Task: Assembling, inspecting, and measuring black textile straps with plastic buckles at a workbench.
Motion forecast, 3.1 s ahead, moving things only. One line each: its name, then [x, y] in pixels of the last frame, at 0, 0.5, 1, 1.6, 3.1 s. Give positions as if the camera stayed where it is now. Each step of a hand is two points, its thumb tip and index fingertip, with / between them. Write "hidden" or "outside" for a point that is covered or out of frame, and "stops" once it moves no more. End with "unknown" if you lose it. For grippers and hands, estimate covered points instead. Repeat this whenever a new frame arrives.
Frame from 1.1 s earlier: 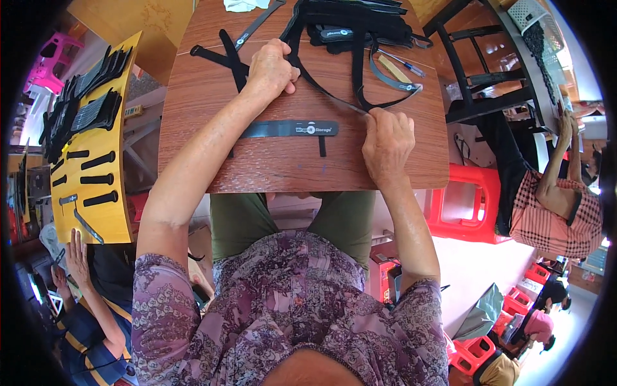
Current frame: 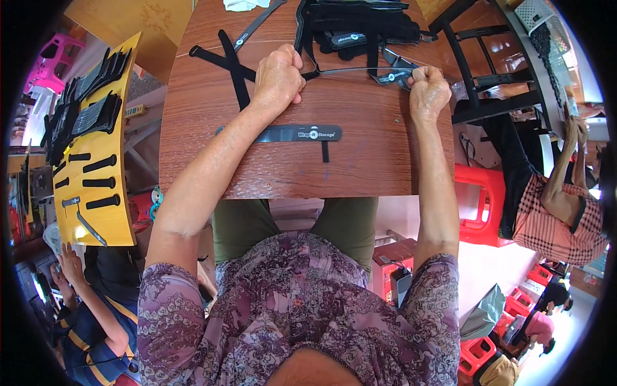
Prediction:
gray and black hook-and-loop strap: [371, 69] [372, 66] [376, 70] [411, 60] [391, 85]
left hand: [296, 79]/[296, 71] [297, 73]/[311, 59] [300, 75]/[319, 72] [297, 72]/[322, 54] [372, 81]/[365, 84]
right hand: [419, 70]/[418, 72] [422, 71]/[420, 73] [417, 69]/[415, 74] [431, 72]/[427, 72] [377, 99]/[380, 87]

